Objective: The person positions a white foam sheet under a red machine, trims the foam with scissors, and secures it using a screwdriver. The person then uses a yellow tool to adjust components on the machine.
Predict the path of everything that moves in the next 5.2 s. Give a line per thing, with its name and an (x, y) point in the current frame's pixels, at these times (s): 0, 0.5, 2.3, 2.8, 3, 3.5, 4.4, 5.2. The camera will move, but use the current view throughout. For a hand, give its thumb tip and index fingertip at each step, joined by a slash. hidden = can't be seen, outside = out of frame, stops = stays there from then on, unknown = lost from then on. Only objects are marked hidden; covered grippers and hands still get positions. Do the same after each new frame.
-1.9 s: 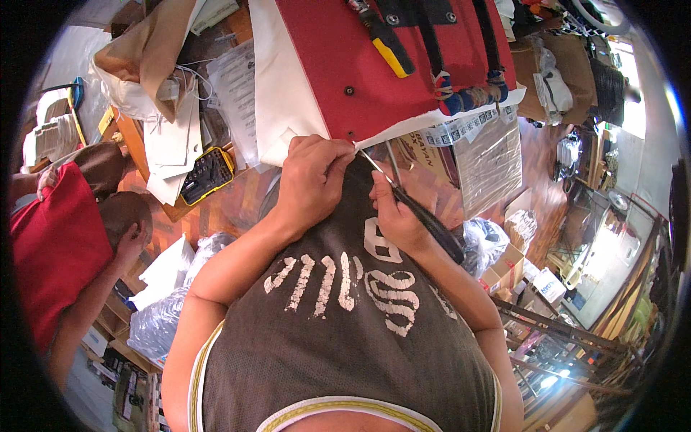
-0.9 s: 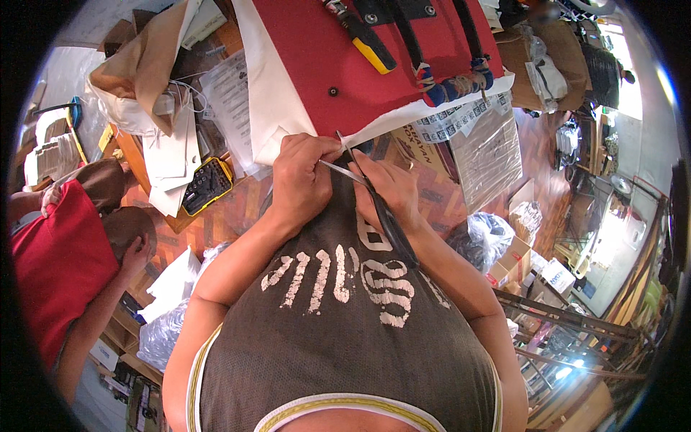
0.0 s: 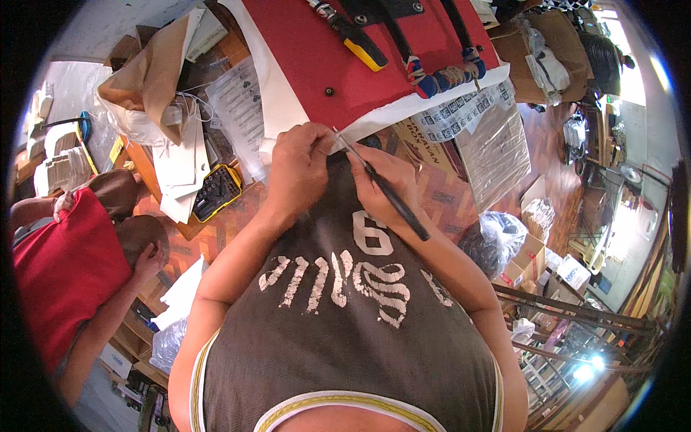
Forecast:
black-handled scissors: (378, 179) (393, 186) (504, 69) (508, 71) (509, 70) (529, 102) (526, 109) (516, 118)
white foam sheet: (378, 119) (378, 117) (442, 98) (447, 97) stops
left hand: (325, 141)/(327, 137) (322, 137)/(324, 132) (478, 74)/(478, 66) (481, 72)/(480, 66) (478, 71)/(479, 65) (482, 73)/(482, 71) (485, 80)/(488, 73) (483, 78)/(485, 81)
right hand: (354, 161)/(358, 147) (368, 172)/(370, 156) (486, 64)/(490, 51) (487, 63)/(491, 50) (493, 62)/(495, 51) (510, 92)/(511, 91) (507, 101)/(509, 96) (489, 103)/(493, 94)

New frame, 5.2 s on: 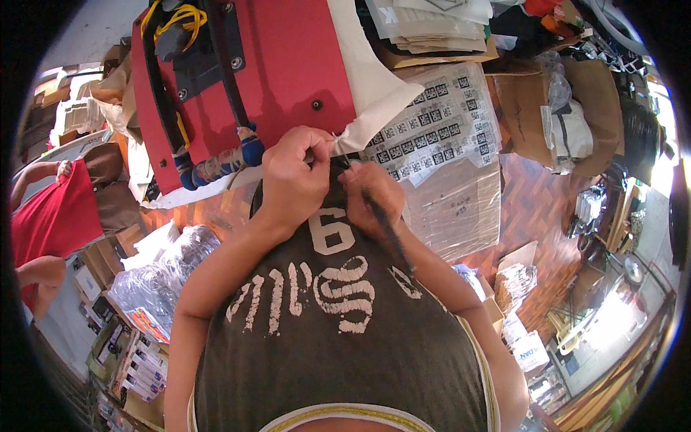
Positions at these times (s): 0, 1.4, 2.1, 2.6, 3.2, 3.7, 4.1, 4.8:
black-handled scissors: (374, 207) (390, 198) outside (159, 48) (146, 92) (174, 74) stops
small black screw: (163, 162) (163, 162) (163, 162) (163, 162) (163, 162) (165, 180) (168, 196) (180, 211)
white foam sheet: (246, 176) (240, 179) (242, 176) (237, 173) (177, 207) (190, 199) (180, 205) (197, 193)
left hand: (326, 146)/(318, 153) (327, 152)/(329, 147) (335, 150)/(329, 148) (341, 148)/(337, 137) (220, 216)/(215, 208) (183, 210)/(171, 195) (178, 208)/(173, 204) (175, 204)/(175, 198)
right hand: (348, 177)/(348, 167) (363, 180)/(365, 176) (361, 20)/outside (196, 40)/(130, 59) (168, 129)/(162, 123) (177, 152)/(182, 149) (173, 191)/(177, 184) (187, 215)/(187, 203)

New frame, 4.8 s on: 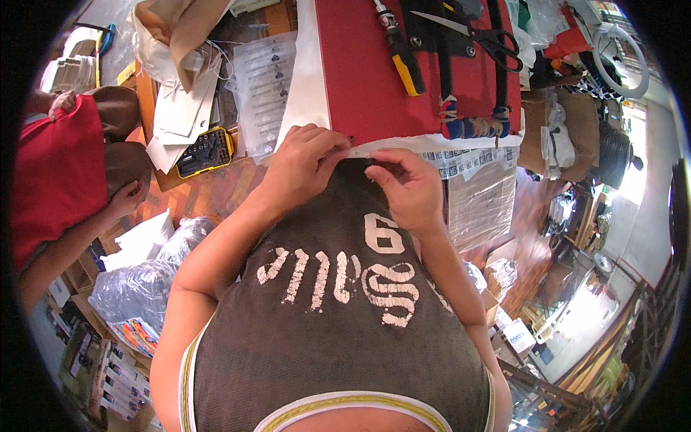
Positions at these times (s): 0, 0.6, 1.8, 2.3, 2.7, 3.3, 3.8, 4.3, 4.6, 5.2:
yellow and black screwdriver: (402, 52) (402, 52) (402, 52) (402, 52) (402, 52) (402, 52) (402, 52) (402, 52) (392, 39) (434, 136)
small black screw: (370, 161) (358, 163) (358, 161) (357, 154) (356, 150) (354, 141) stops
white foam sheet: (416, 144) (413, 143) (411, 143) (418, 146) (421, 144) (445, 139) (360, 150) (376, 141) (381, 140) (385, 147)
left hand: (339, 154)/(343, 146) (345, 155)/(353, 147) (343, 149)/(352, 144) (341, 163)/(355, 156) (345, 164)/(354, 151) (342, 155)/(342, 145) (347, 149)/(351, 137) (349, 146)/(350, 135) stops
right hand: (371, 169)/(372, 155) (361, 170)/(364, 159) (367, 166)/(363, 158) (370, 163)/(365, 150) (371, 162)/(369, 153) (364, 147)/(367, 141) (364, 136)/(372, 132) (391, 94)/(393, 76) (405, 70)/(414, 41) (456, 129)/(485, 106)

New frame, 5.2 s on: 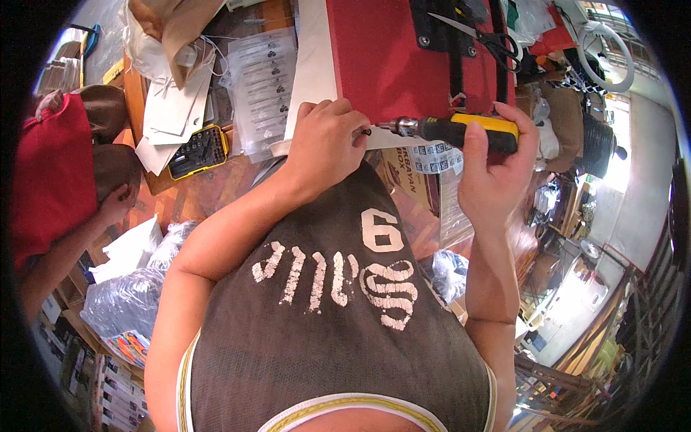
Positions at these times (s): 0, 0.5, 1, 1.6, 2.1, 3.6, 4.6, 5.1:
yellow and black screwdriver: (453, 131) (445, 133) (444, 131) (426, 140) (418, 134) (427, 125) (417, 130) (426, 129)
white foam sheet: (399, 141) (393, 144) (394, 143) (383, 144) (382, 146) (513, 164) stops
left hand: (361, 136)/(364, 126) (361, 137)/(363, 126) (361, 137)/(363, 127) (361, 136)/(363, 127) (361, 137)/(365, 128) (395, 139)/(392, 80) (380, 139)/(384, 72) (376, 149)/(370, 83)
right hand: (474, 125)/(498, 105) (460, 125)/(485, 104) (459, 123)/(484, 101) (434, 156)/(427, 101) (429, 145)/(410, 81) (422, 132)/(451, 112) (402, 144)/(439, 129) (422, 161)/(458, 149)

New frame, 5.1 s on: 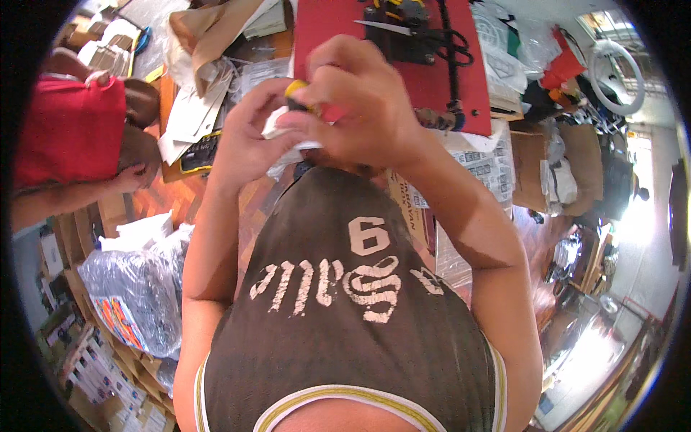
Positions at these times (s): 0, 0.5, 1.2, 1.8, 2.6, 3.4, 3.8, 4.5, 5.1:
yellow and black screwdriver: (299, 98) (275, 111) (279, 99) (291, 95) (287, 100) (295, 107) (289, 101) (288, 106) (447, 85)
left hand: (292, 135)/(284, 80) (280, 133)/(266, 80) (299, 135)/(292, 114) (300, 133)/(298, 119) (300, 133)/(298, 124) (314, 132)/(306, 119) (305, 131)/(300, 112) (296, 134)/(298, 114) (366, 140)/(366, 108)
right hand: (293, 124)/(304, 101) (280, 132)/(279, 113) (278, 112)/(291, 91) (280, 114)/(296, 86) (292, 122)/(298, 93) (291, 121)/(292, 88) (286, 119)/(279, 86) (289, 121)/(278, 78) (446, 81)/(473, 37)

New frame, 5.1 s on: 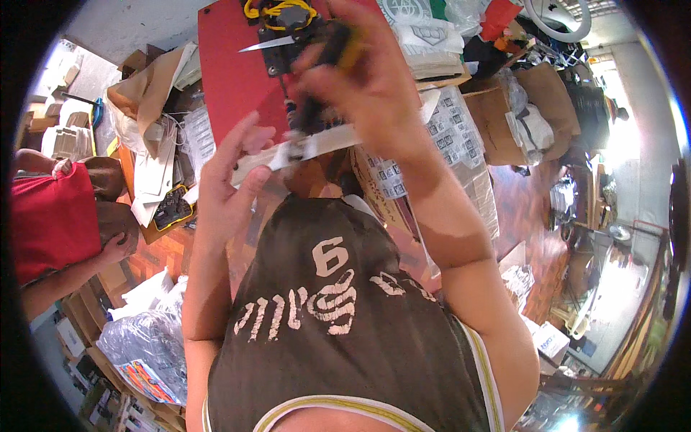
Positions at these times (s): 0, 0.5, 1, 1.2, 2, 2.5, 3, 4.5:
yellow and black screwdriver: (322, 81) (449, 111) (433, 93) (432, 89) (414, 102) (417, 102) (423, 109) (446, 93)
small black screw: (394, 92) (394, 92) (385, 91) (399, 94) (406, 113) (410, 125) hidden (408, 118)
white foam sheet: (324, 143) (330, 143) (354, 132) (354, 132) (345, 138) (347, 137) (344, 138) (341, 143)
left hand: (270, 164)/(264, 133) (393, 103)/(386, 83) (384, 97)/(377, 88) (396, 99)/(387, 91) (399, 135)/(404, 125) (402, 131)/(400, 119) (401, 134)/(401, 122) (401, 126)/(401, 117)
right hand: (317, 78)/(335, 19) (430, 105)/(432, 87) (420, 99)/(418, 80) (419, 97)/(417, 78) (414, 113)/(405, 95) (417, 115)/(409, 95) (417, 117)/(414, 97) (427, 95)/(436, 79)

